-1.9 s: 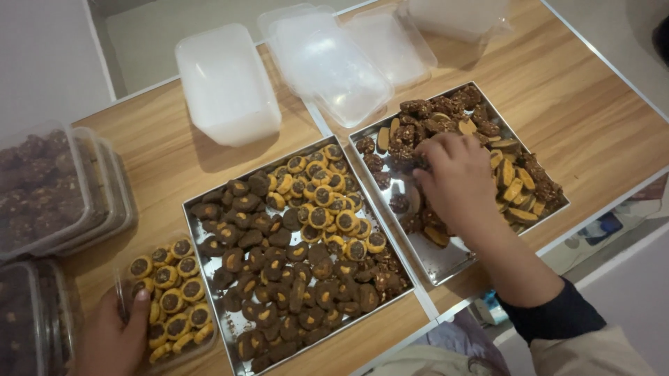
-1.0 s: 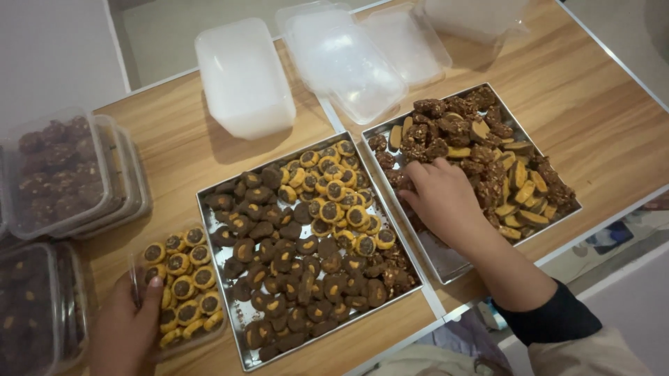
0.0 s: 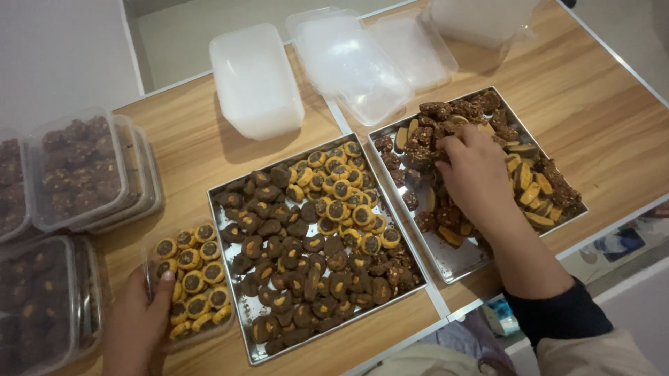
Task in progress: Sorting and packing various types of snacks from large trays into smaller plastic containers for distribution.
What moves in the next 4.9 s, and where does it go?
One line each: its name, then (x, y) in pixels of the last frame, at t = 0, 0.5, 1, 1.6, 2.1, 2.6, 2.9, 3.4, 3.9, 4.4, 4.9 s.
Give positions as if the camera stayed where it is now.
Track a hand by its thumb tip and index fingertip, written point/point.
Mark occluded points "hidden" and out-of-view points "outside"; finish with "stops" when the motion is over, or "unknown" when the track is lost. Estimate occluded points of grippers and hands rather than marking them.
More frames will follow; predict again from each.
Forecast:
right hand: (440, 165)/(442, 147) (414, 199)/(410, 189) (431, 194)/(415, 174) (439, 188)/(421, 173) (473, 180)/(467, 163) (429, 201)/(423, 193) (425, 191)/(421, 182) (433, 186)/(430, 174) (404, 170)/(400, 160) (440, 147)/(408, 136) (422, 130)/(397, 145)

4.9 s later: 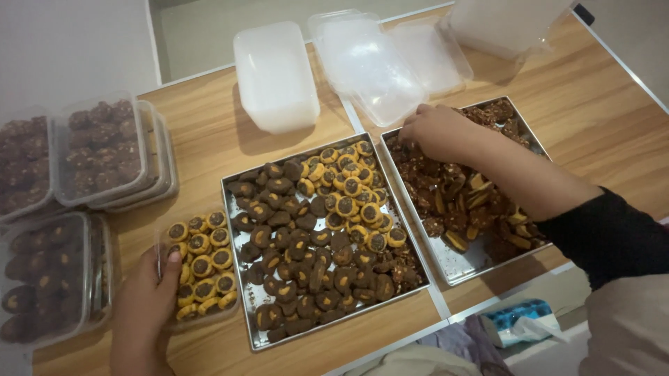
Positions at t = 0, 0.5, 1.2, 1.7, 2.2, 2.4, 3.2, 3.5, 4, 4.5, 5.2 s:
oblong yellow biscuit slice: hidden hidden hidden hidden (479, 115) (531, 129) hidden hidden hidden hidden hidden
left hand: (175, 252)/(167, 249) (173, 253)/(167, 253) (175, 255)/(166, 252) (176, 257)/(170, 256) (174, 257)/(170, 259) (171, 258)/(166, 260) (171, 258)/(166, 267) (172, 257)/(164, 260) (176, 259)/(170, 266) (179, 257)/(169, 263) (179, 257)/(169, 255)
right hand: (434, 131)/(408, 145) (428, 145)/(417, 145) (422, 138)/(419, 135) (431, 132)/(423, 137) (488, 126)/(493, 121) (536, 137)/(545, 137) (472, 145)/(471, 133) (469, 144)/(470, 135) (406, 150)/(414, 145) (436, 93)/(441, 96) (417, 121)/(433, 114)

